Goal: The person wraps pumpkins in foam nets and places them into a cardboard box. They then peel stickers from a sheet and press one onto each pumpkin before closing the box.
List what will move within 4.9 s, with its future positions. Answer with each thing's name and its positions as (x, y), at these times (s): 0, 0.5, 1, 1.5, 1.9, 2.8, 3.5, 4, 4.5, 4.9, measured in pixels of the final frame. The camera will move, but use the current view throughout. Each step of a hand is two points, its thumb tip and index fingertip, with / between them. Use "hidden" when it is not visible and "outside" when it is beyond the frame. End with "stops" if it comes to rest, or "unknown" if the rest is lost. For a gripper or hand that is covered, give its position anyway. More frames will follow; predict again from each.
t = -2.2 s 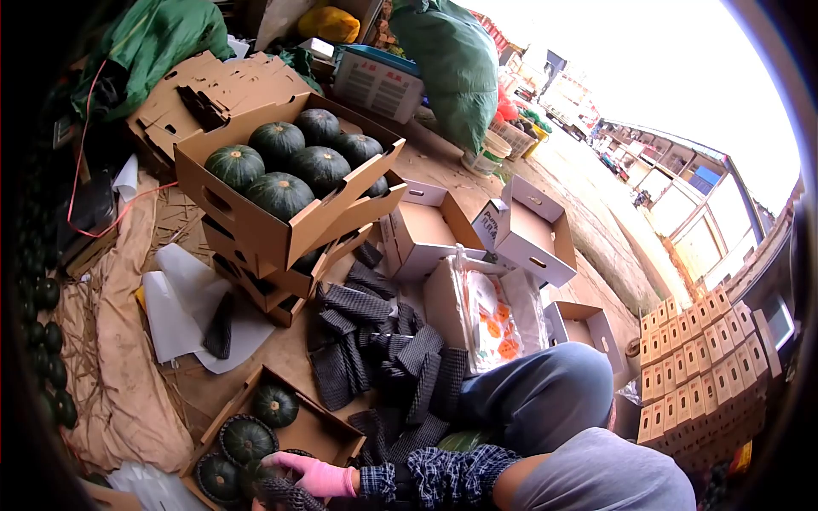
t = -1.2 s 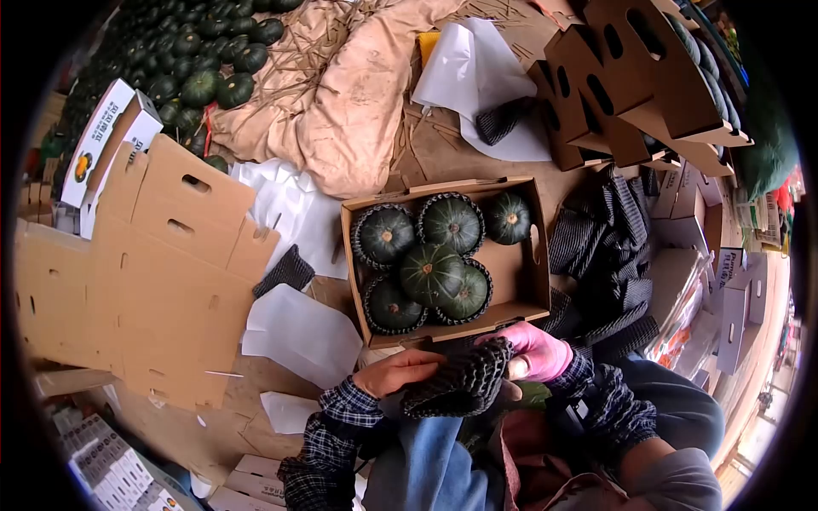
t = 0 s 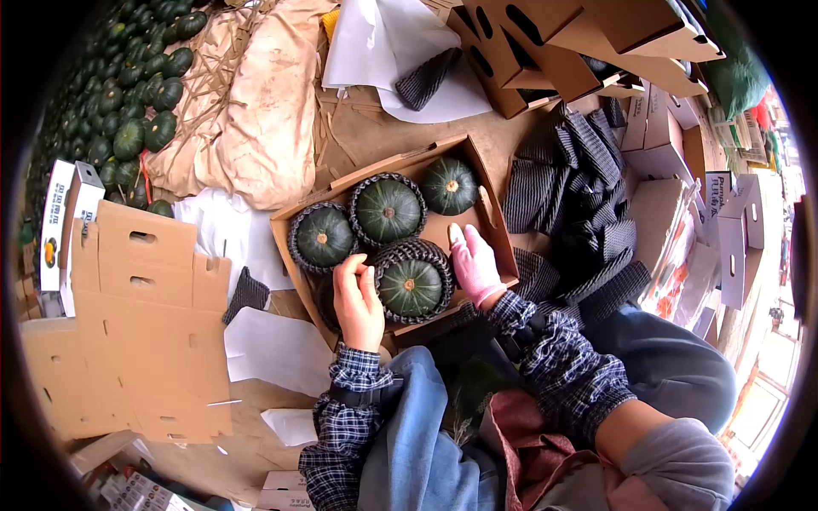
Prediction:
dark green pumpkin: (412, 286) (409, 275) (418, 273) (456, 255) (451, 251) (465, 252) stops
dark green pumpkin: (449, 187) (449, 187) (449, 187) (449, 187) (449, 187) (374, 298) (344, 273) stops
black foam net: (413, 271) (410, 271) (418, 271) (455, 254) (448, 254) (462, 251) stops
black foam net: hidden hidden hidden hidden hidden (519, 211) (421, 279) (420, 321) (436, 335) (354, 346)
left hand: (369, 267)/(365, 257) (406, 303)/(383, 245) (423, 346)/(380, 254) (438, 294)/(440, 281) (430, 300)/(432, 289) (386, 305)/(358, 267) (441, 309)/(411, 285) (372, 322)/(383, 302) (420, 346)/(422, 318) (323, 321)/(349, 312)
right hand: (450, 228)/(456, 232) (441, 257)/(434, 239) (415, 294)/(448, 215) (468, 283)/(446, 226) (449, 288)/(435, 234) (522, 212)/(519, 190) (452, 305)/(447, 242) (462, 306)/(453, 296) (424, 322)/(422, 311) (398, 305)/(364, 305)

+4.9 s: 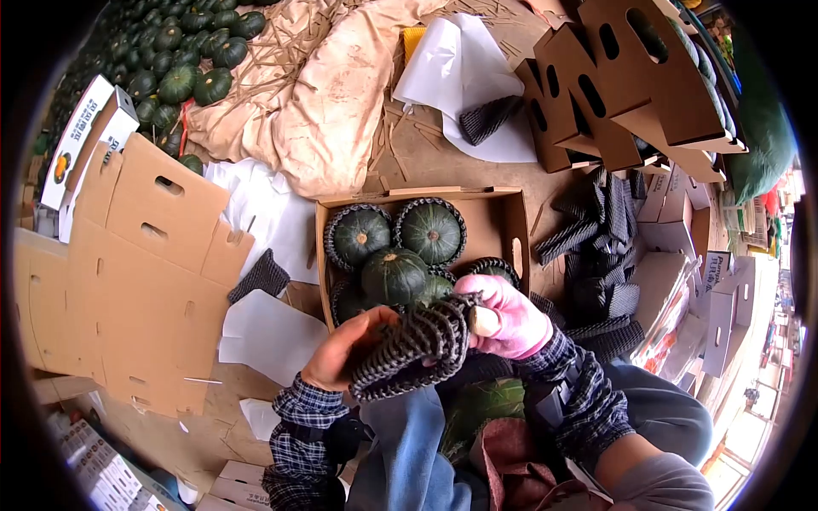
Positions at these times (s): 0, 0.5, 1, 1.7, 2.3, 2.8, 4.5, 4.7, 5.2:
dark green pumpkin: (395, 277) (424, 311) (434, 305) (426, 293) (435, 294) (499, 226) (490, 228) stops
black foam net: (414, 347) (422, 303) (434, 297) (425, 292) (433, 293) (493, 223) stops
white sticker sheet: hidden hidden hidden hidden hidden hidden (692, 341) (698, 368) (641, 443)
left hand: (375, 319)/(402, 316) (391, 284)/(390, 286) (399, 273)/(390, 274) (415, 321)/(418, 263) (424, 334)/(417, 262) (459, 266)/(462, 250) unknown
right hand: (482, 312)/(446, 308) (450, 280)/(449, 272) (470, 256)/(489, 251) (456, 310)/(454, 261) (446, 332)/(462, 251) (487, 251)/(513, 192) (667, 360)/(691, 342) (667, 430)/(707, 394) (693, 432)/(708, 361)

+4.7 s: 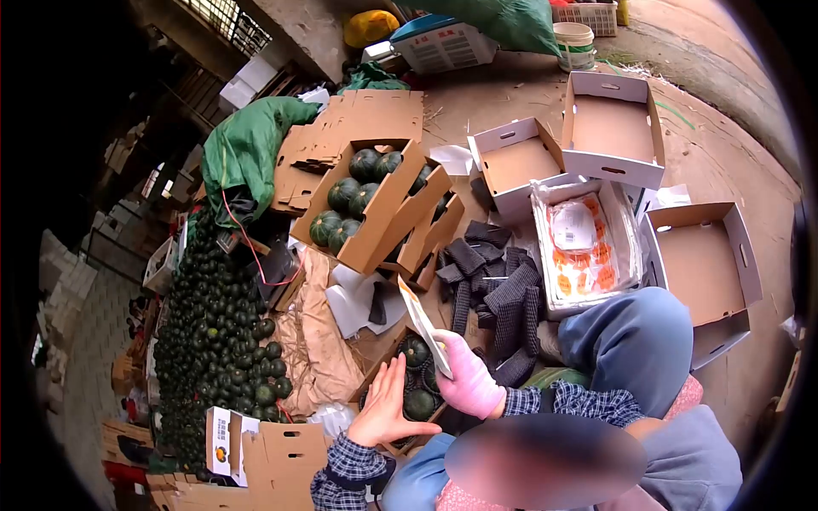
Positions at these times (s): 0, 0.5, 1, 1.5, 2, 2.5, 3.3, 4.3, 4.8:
white sticker sheet: (424, 327) (417, 391) (419, 372) (405, 362) (401, 394) (389, 404) (361, 387) (362, 437) (367, 432)
orange sticker: hidden (449, 367) (455, 352) (451, 361) (433, 372) (411, 386) (377, 383) (403, 403) (404, 403)
orange sticker: hidden (476, 387) (470, 389) (462, 379) (439, 392) (423, 415) (380, 402) (382, 436) (386, 434)
orange sticker: hidden (451, 420) (440, 412) (431, 398) (409, 406) (390, 420) (362, 398) (364, 446) (368, 443)
orange sticker: hidden (422, 442) (408, 426) (399, 412) (378, 419) (360, 422) (343, 391) (347, 454) (351, 449)
orange sticker: hidden (391, 414) (385, 393) (380, 393) (367, 395) (352, 394) (348, 369) (340, 436) (345, 431)
orange sticker: hidden (424, 392) (415, 375) (416, 380) (402, 385) (382, 392) (368, 376) (357, 428) (362, 424)
left hand: (435, 424)/(402, 355) (379, 383)/(381, 364) (368, 361)/(378, 361) (346, 367)/(368, 362) (342, 369)/(360, 375) (332, 367)/(343, 388) (369, 398)/(375, 391) (369, 438)/(372, 432) (373, 436)/(376, 429)
right hand: (439, 370)/(433, 330) (444, 355)/(430, 314) (453, 327)/(438, 317) (455, 354)/(435, 333) (439, 364)/(443, 363) (417, 376)/(429, 371) (390, 381)/(388, 371) (407, 395)/(399, 382) (409, 401)/(402, 384)

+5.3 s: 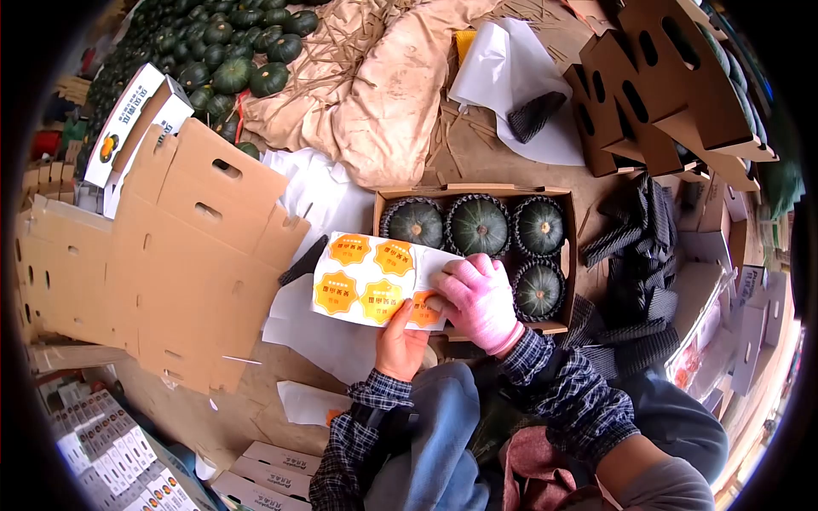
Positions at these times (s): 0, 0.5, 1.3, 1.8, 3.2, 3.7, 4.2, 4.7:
white sticker sheet: (383, 281) (403, 282) (317, 308) (329, 304) (384, 286) (346, 297) (350, 291) (350, 287)
orange sticker: (424, 308) (432, 312) (412, 304) (407, 301) hidden (416, 296) stops
orange sticker: (382, 300) (394, 301) (316, 325) (329, 319) (397, 315) (417, 231) stops
orange sticker: (336, 293) (359, 291) (281, 334) (290, 327) (340, 312) (309, 327) (313, 322) (335, 322)
orange sticker: (349, 250) (369, 249) (274, 296) (286, 288) (346, 264) (302, 285) (307, 278) (326, 270)
orange sticker: (394, 258) (409, 259) (308, 288) (322, 281) (390, 268) (335, 275) (347, 272) (371, 265)
left hand: (404, 299)/(409, 281) (388, 290)/(414, 272) (310, 316)/(316, 297) (322, 312)/(329, 296) (336, 296)/(369, 276) (303, 310)/(320, 292) (308, 308)/(320, 288) (351, 311)/(343, 293)
right hand: (440, 301)/(439, 280) (455, 309)/(434, 289) (420, 288)/(418, 274) (409, 298)/(406, 280) (411, 338)/(390, 325) (423, 212)/(422, 200) (413, 244)/(398, 215) (384, 306)/(370, 279)

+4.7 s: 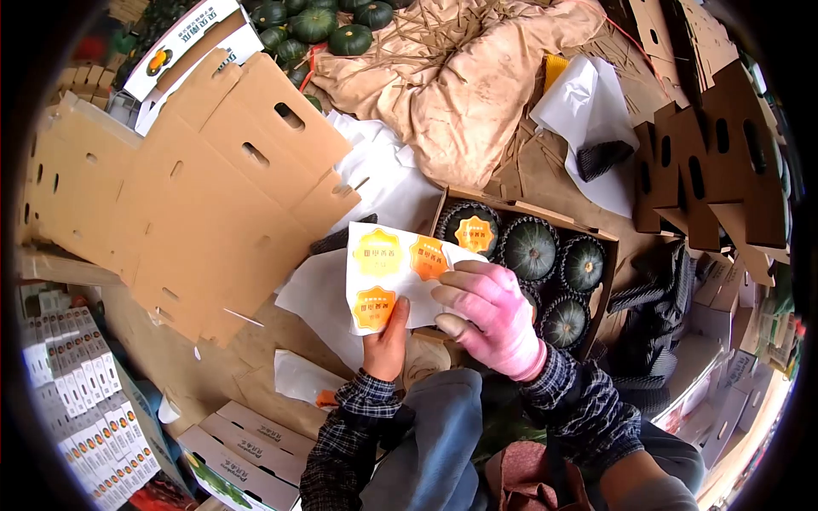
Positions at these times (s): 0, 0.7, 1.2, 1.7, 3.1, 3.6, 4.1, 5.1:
white sticker sheet: (409, 278) (470, 305) (481, 329) (478, 324) (524, 369) (518, 361) (524, 361) (475, 333)
orange sticker: (374, 308) (471, 379) (534, 253) stops
orange sticker: (380, 253) (418, 277) (442, 308) (465, 317) (595, 273) (586, 270) stops
orange sticker: (428, 259) (468, 277) (487, 319) (504, 314) (516, 350) (516, 343) (525, 342) (581, 365)
left hand: (397, 302)/(389, 280) (406, 297)/(422, 291) (422, 322)/(432, 314) (444, 328)/(453, 315) (463, 307)/(467, 314) (463, 310)/(464, 318) (463, 314)/(469, 318) (405, 306)/(409, 298)
right hand: (450, 308)/(446, 278) (501, 359)/(501, 352) (535, 251)/(549, 235) (493, 308)/(495, 271) (606, 263)/(617, 251) (592, 267)/(596, 253) (543, 329)/(551, 286) (597, 358)/(604, 335)

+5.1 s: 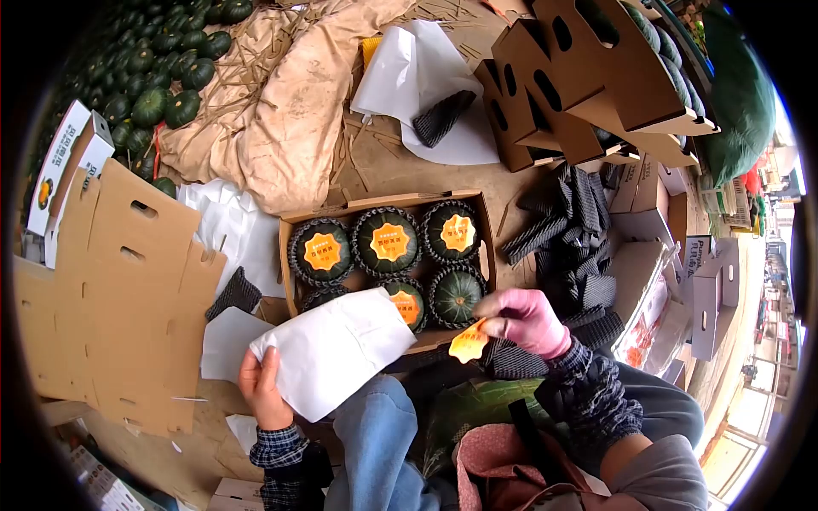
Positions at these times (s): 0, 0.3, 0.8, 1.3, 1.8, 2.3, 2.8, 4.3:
white sticker sheet: (335, 350) (210, 325) (223, 337) (243, 355) hidden hidden hidden hidden
orange sticker: (469, 341) (465, 301) (458, 302) (460, 302) (463, 303) (463, 303) (463, 303) hidden
white printed box lid: (713, 296) (713, 296) (713, 296) (713, 296) (713, 296) (717, 295) (750, 287) (401, 274)
left hand: (269, 346)/(273, 337) (195, 368)/(182, 357) (240, 352)/(200, 349) (397, 345)/(370, 299) (438, 353)/(420, 304) (423, 376)/(419, 328) (412, 374)/(408, 342) (288, 206)/(294, 205)
right hand: (482, 329)/(479, 303) (478, 285)/(477, 270) (458, 299)/(465, 289) (450, 312)/(452, 298) (667, 271)/(682, 257) (708, 316)/(722, 307) unknown

